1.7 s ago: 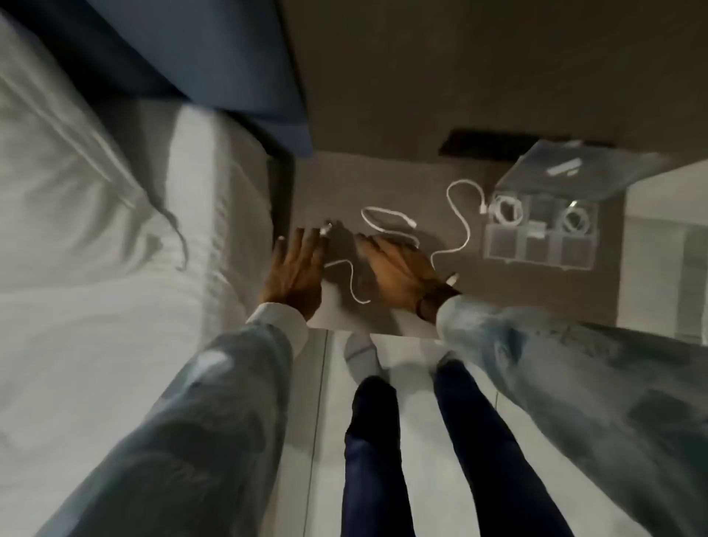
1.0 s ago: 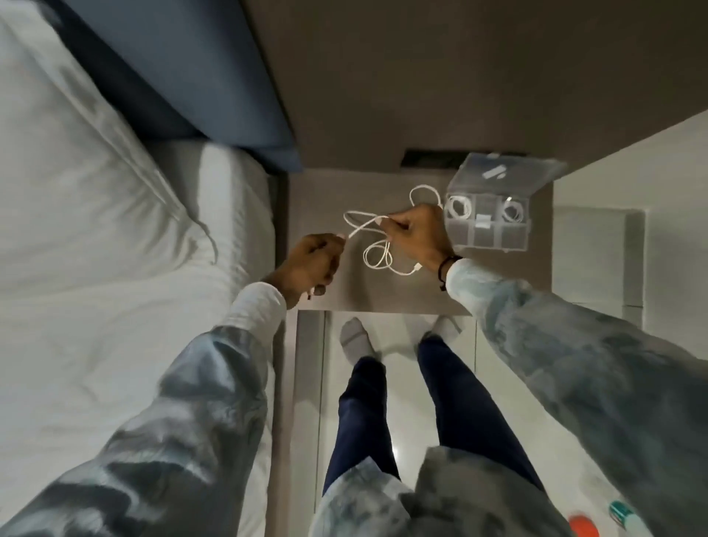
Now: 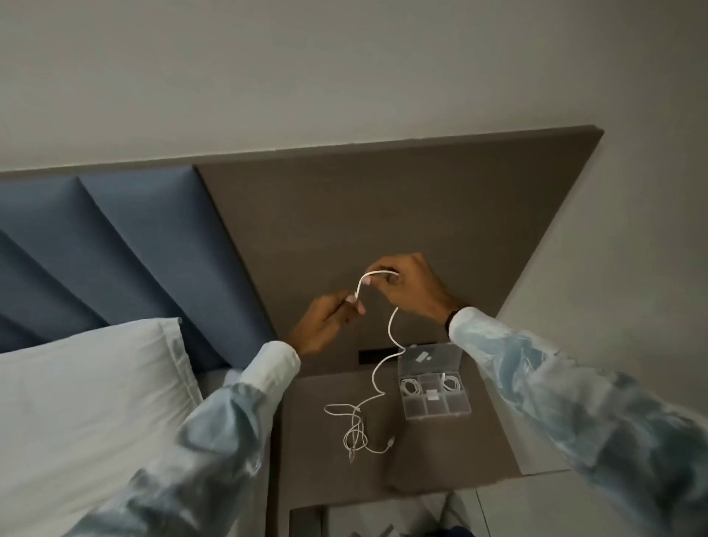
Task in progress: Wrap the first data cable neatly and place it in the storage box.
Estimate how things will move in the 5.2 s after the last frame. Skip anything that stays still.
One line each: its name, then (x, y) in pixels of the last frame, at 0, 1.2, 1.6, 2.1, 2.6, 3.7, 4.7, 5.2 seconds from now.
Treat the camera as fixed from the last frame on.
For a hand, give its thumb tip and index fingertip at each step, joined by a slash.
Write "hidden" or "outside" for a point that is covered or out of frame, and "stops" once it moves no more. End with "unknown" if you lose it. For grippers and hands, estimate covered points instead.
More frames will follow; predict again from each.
white data cable: (389, 316) (336, 271) (327, 232) (334, 243) (328, 257) (341, 266) (352, 258) (330, 254)
left hand: (349, 297)/(360, 315) (312, 243)/(319, 254) (294, 216)/(312, 222) (315, 246)/(338, 264) (314, 247)/(333, 266) (325, 264)/(322, 253) (329, 258)/(331, 243) (306, 248)/(310, 231)
right hand: (365, 278)/(366, 278) (332, 273)/(330, 280) (353, 243)/(358, 261) (351, 228)/(360, 234) (333, 241)/(327, 236) (358, 255)/(358, 255) (357, 248)/(346, 261) (345, 285)/(354, 275)

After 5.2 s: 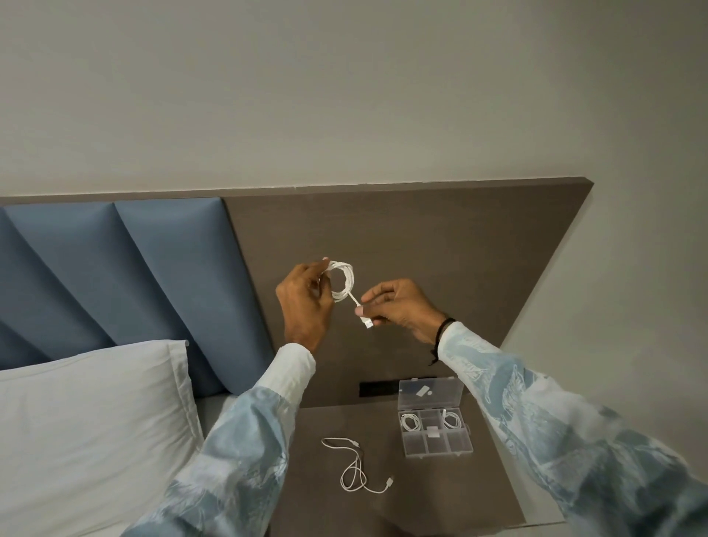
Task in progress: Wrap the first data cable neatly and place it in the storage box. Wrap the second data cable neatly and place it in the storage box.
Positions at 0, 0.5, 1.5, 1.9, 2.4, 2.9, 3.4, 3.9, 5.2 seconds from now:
white data cable: (342, 282) (357, 293) (435, 392) (418, 441) stops
white data cable: (354, 468) (354, 468) (354, 468) (354, 468) (354, 468) (354, 468) (354, 468) (354, 468) (342, 428)
left hand: (321, 276)/(325, 260) (346, 291)/(340, 285) (436, 393)/(432, 382) (414, 441)/(412, 434) (411, 443)/(407, 439) (410, 445)/(406, 443) (384, 439)/(386, 438) (335, 462)/(337, 459) (334, 399)/(341, 405)
right hand: (356, 312)/(364, 303) (373, 294)/(371, 287) (442, 396)/(441, 399) (423, 441)/(426, 441) (421, 440)/(426, 447) (423, 443)/(424, 444) (413, 442)/(411, 445) (375, 475)/(376, 469) (338, 403)/(338, 401)

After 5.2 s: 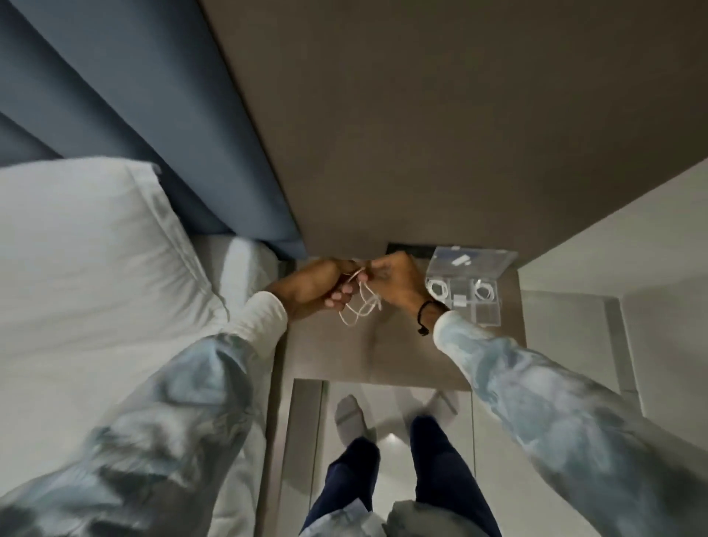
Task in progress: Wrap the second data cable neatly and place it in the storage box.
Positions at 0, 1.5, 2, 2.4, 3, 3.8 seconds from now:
white data cable: (361, 299) (363, 89) (276, 93) (387, 109) (351, 96) (363, 95)
left hand: (353, 270)/(362, 281) outside outside (260, 191)/(256, 223) (244, 70)/(251, 107) (342, 68)/(372, 126)
right hand: (359, 273)/(359, 268) (328, 106)/(368, 164) (409, 119)/(454, 179) (543, 23)/(555, 46) (403, 88)/(408, 114) (377, 10)/(398, 27)

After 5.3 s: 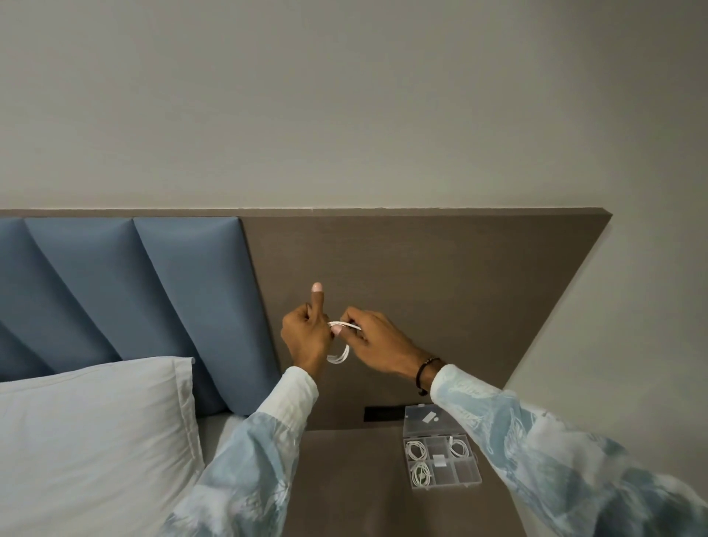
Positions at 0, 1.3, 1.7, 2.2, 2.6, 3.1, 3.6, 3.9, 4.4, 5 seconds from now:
white data cable: (341, 338) (367, 313) (367, 308) (359, 298) (339, 290) (357, 300) (391, 309) (414, 323) (466, 437) (466, 463)
left hand: (315, 284)/(324, 327) (359, 308)/(359, 302) (360, 307)/(360, 300) (346, 297)/(347, 289) (329, 287)/(328, 282) (348, 299)/(347, 299) (385, 306)/(381, 303) (408, 320)/(402, 321) (462, 443)/(464, 443) (462, 464)/(457, 461)
right hand: (335, 324)/(345, 334) (381, 296)/(377, 297) (366, 313)/(360, 311) (356, 313)/(361, 302) (368, 319)/(371, 315) (375, 299)/(372, 297) (390, 317)/(393, 312) (418, 337)/(421, 328) (474, 443)/(477, 444) (475, 465)/(479, 468)

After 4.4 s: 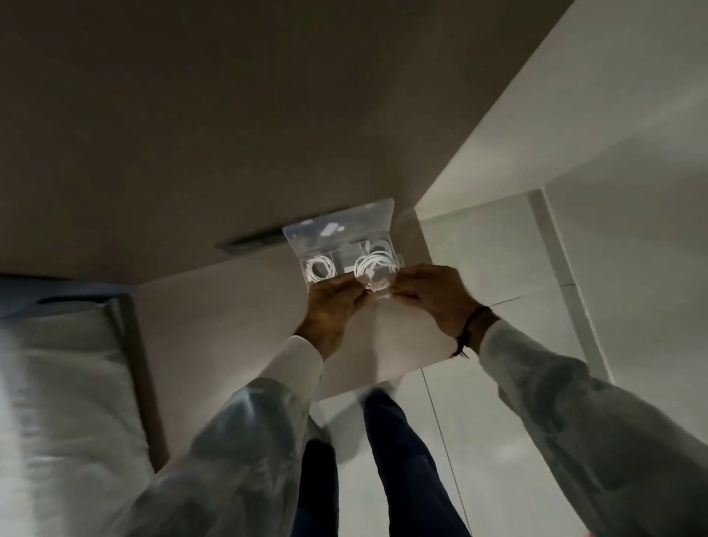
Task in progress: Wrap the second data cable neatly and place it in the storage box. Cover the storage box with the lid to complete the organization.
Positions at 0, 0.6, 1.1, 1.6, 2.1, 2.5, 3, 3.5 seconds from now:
white data cable: (376, 269) (388, 273) (389, 277) (388, 283) (382, 286) stops
clear plastic storage box lid: (341, 228) (341, 228) (341, 228) (341, 228) (341, 228) (351, 276) stops
left hand: (368, 283)/(373, 280) (382, 278)/(375, 276) (379, 273)/(372, 272) (375, 277)/(370, 276) (264, 245)/(284, 241) (310, 279)/(296, 268) (330, 310)/(334, 286) (343, 315)/(326, 280)
right hand: (386, 282)/(392, 279) (398, 276)/(404, 276) (396, 265)/(394, 262) (392, 268)/(392, 269) (402, 205)/(391, 215) (384, 279)/(385, 259) (383, 299)/(378, 273) (380, 302)/(378, 268)

